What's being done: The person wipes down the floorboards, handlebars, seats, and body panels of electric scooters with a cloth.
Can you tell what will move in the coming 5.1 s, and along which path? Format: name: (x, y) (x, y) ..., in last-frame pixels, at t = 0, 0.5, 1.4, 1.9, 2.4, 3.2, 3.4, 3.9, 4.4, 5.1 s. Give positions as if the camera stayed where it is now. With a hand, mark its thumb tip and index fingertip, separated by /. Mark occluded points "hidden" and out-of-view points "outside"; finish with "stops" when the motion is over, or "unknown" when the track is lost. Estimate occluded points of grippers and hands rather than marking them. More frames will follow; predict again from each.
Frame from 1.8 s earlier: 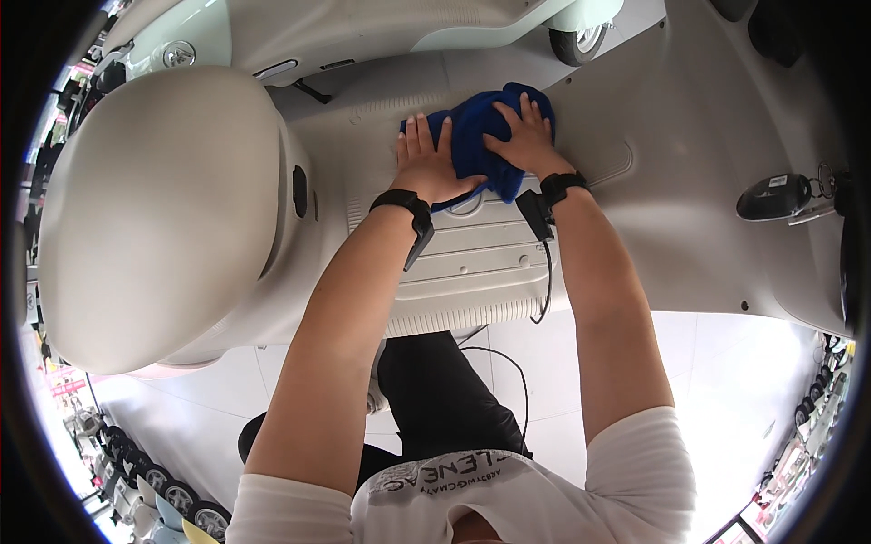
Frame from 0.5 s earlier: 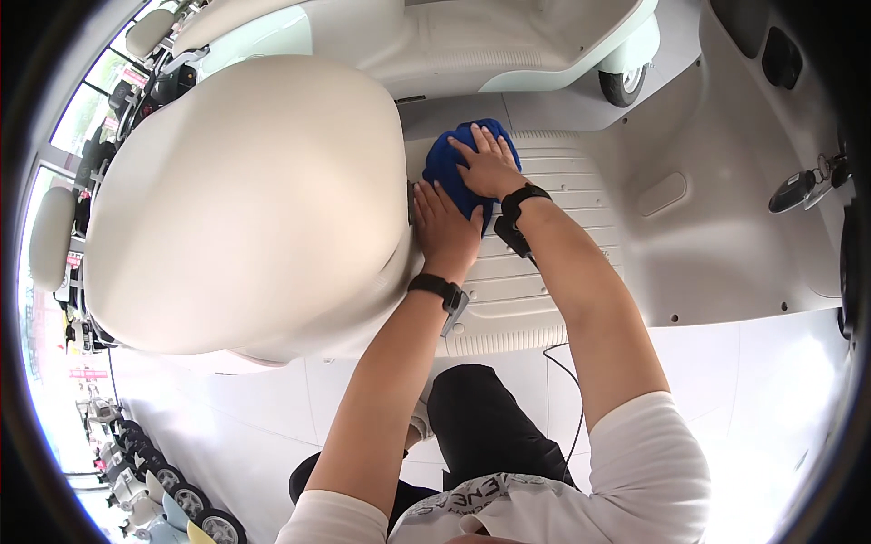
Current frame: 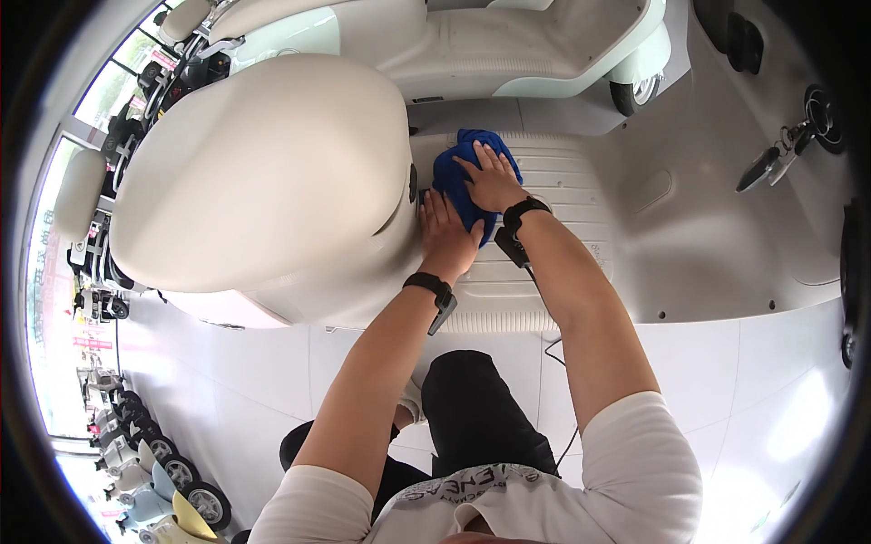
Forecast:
blue cleaning cloth: (470, 180) (496, 248) (566, 255) (574, 290) (838, 233) (640, 273) (607, 286) (668, 258) (562, 288) (533, 258)
left hand: (479, 222)/(440, 191) (492, 288)/(463, 240) (551, 302)/(541, 243) (537, 293)/(555, 262) (792, 268)/(839, 213) (586, 291)/(602, 266) (567, 289)/(589, 266) (609, 273)/(632, 256) (514, 291)/(547, 268) (466, 285)/(473, 260)

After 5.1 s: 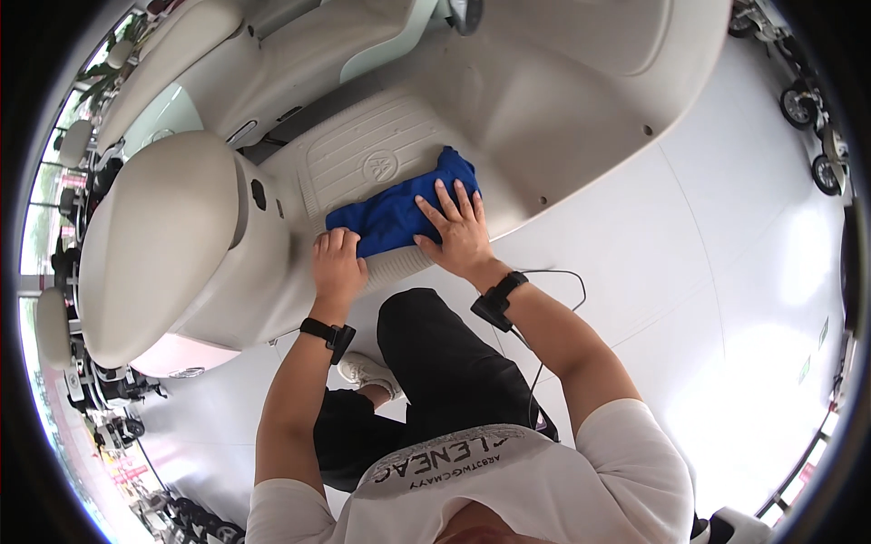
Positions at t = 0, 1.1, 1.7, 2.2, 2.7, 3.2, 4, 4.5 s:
blue cleaning cloth: (404, 208) (363, 136) (318, 157) (389, 136) (388, 141) (390, 134) (413, 164) (415, 160)
left hand: (359, 258)/(355, 233) (357, 179)/(340, 160) (349, 187)/(327, 172) (349, 185)/(341, 163) (348, 186)/(341, 165) (349, 182)/(341, 161) (401, 231)/(394, 209) (411, 231)/(406, 210)
right hand: (419, 239)/(419, 198) (368, 122)/(371, 98) (314, 146)/(316, 126) (417, 145)/(447, 116) (407, 127)/(440, 95) (410, 142)/(441, 108) (440, 203)/(467, 151) (454, 190)/(468, 152)

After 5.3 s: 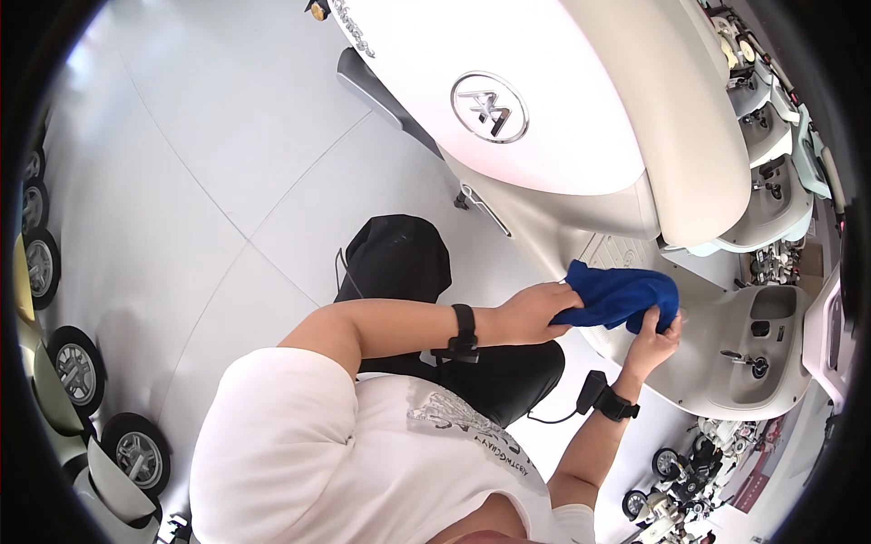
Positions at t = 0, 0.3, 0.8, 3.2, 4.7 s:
blue cleaning cloth: (619, 295) (685, 216) (696, 179) (707, 184) (430, 267)
left hand: (565, 327)/(578, 308) (433, 281)/(450, 269) (394, 236)/(404, 214) (390, 209)/(373, 208) (436, 296)/(446, 303)
right hand: (654, 308)/(664, 300) (758, 237)/(770, 228) (756, 147)/(754, 140) (756, 174)/(757, 165) (429, 248)/(417, 228)

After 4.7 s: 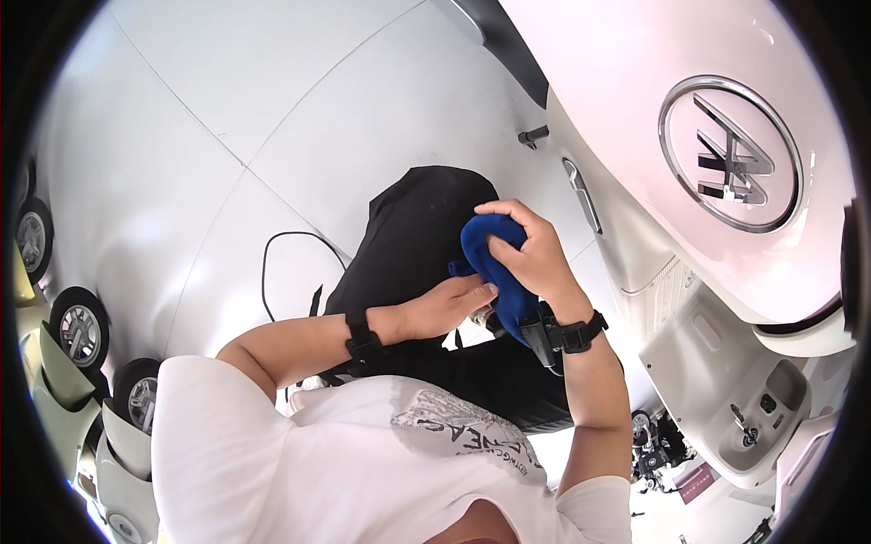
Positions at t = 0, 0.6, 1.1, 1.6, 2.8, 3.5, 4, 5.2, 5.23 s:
blue cleaning cloth: (495, 265) (497, 197) (516, 170) (513, 157) (724, 148) (820, 141) (616, 121) outside outside
left hand: (493, 296)/(500, 296) (481, 303)/(497, 294) (482, 299)/(499, 294) (473, 295)/(489, 265) (636, 151)/(674, 97) (736, 41)/(806, 92) (550, 83)/(564, 93) outside outside
right hand: (497, 236)/(485, 205) (434, 203)/(427, 198) (457, 178)/(457, 178) (508, 185)/(503, 171) (752, 251)/(775, 234) (796, 256)/(825, 260) (640, 227)/(647, 217) (705, 160)/(715, 100) (728, 136)/(740, 65)

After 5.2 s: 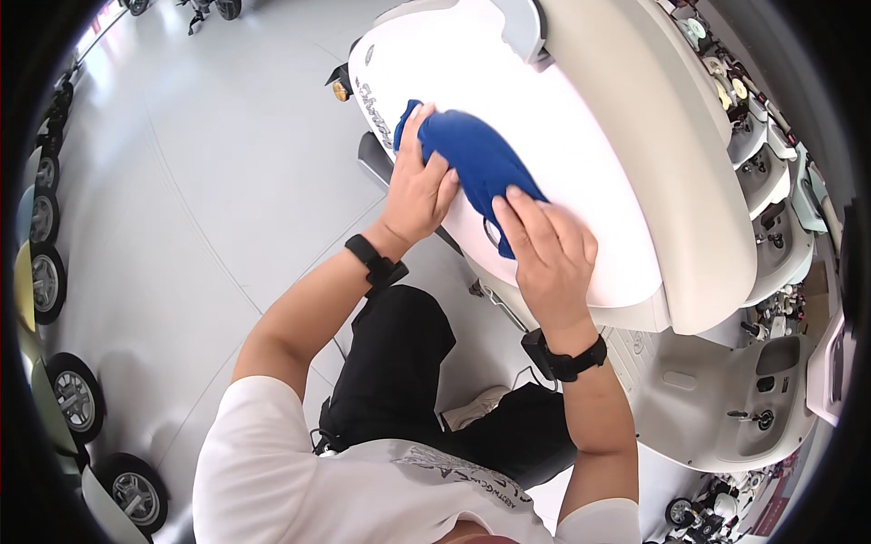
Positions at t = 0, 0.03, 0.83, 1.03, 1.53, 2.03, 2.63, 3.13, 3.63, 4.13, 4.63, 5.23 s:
blue cleaning cloth: (474, 163) (467, 150) (478, 220) (523, 227) (558, 217) (488, 272) (597, 209) (555, 225) (523, 227) (562, 191) (492, 237) (496, 259)
left hand: (453, 174)/(455, 151) (448, 156)/(449, 133) (478, 241)/(479, 206) (496, 236)/(498, 211) (530, 228)/(529, 212) (478, 291)/(479, 276) (573, 224)/(581, 204) (530, 239)/(525, 231) (501, 234)/(491, 221) (526, 196)/(526, 169) (475, 239)/(479, 208) (464, 256)/(465, 225)
right hand: (512, 236)/(496, 207) (511, 218)/(494, 185) (514, 293)/(498, 272) (577, 298)/(562, 277) (584, 295)/(576, 280) (522, 317)/(516, 308) (645, 286)/(642, 260) (599, 296)/(593, 278) (560, 296)/(548, 277) (619, 260)/(612, 229) (528, 292)/(516, 279) (556, 310)/(541, 297)

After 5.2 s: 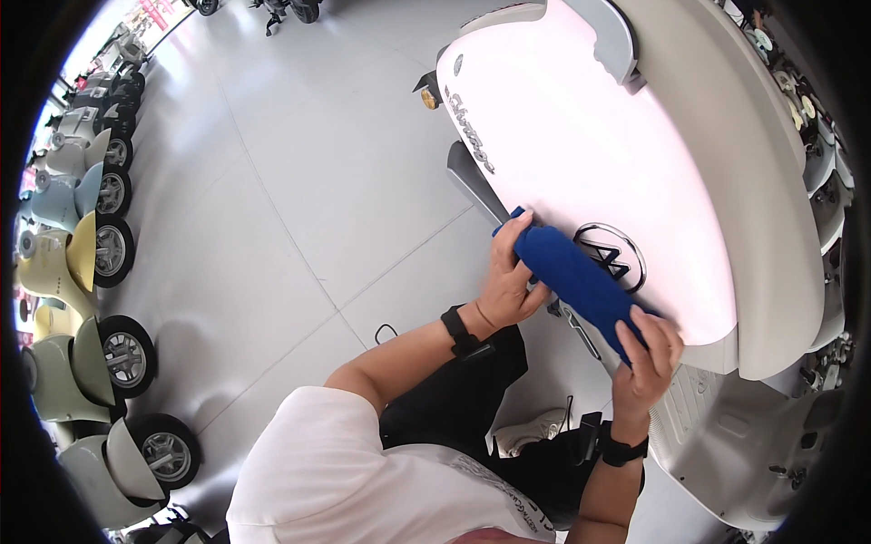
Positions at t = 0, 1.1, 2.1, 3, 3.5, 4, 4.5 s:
blue cleaning cloth: (578, 283) (526, 181) (662, 295) (684, 345) (709, 353) (681, 349) (632, 352)
left hand: (546, 276)/(550, 245) (508, 184)/(502, 152) (616, 295)/(621, 295) (666, 344)/(666, 343) (683, 350)/(676, 344) (661, 331)/(650, 338) (602, 347)/(601, 351)
right hand: (631, 342)/(618, 326) (567, 243)/(557, 209) (698, 343)/(699, 338) (708, 395)/(712, 382) (720, 381)/(739, 379) (693, 369)/(705, 373) (649, 379)/(652, 374)

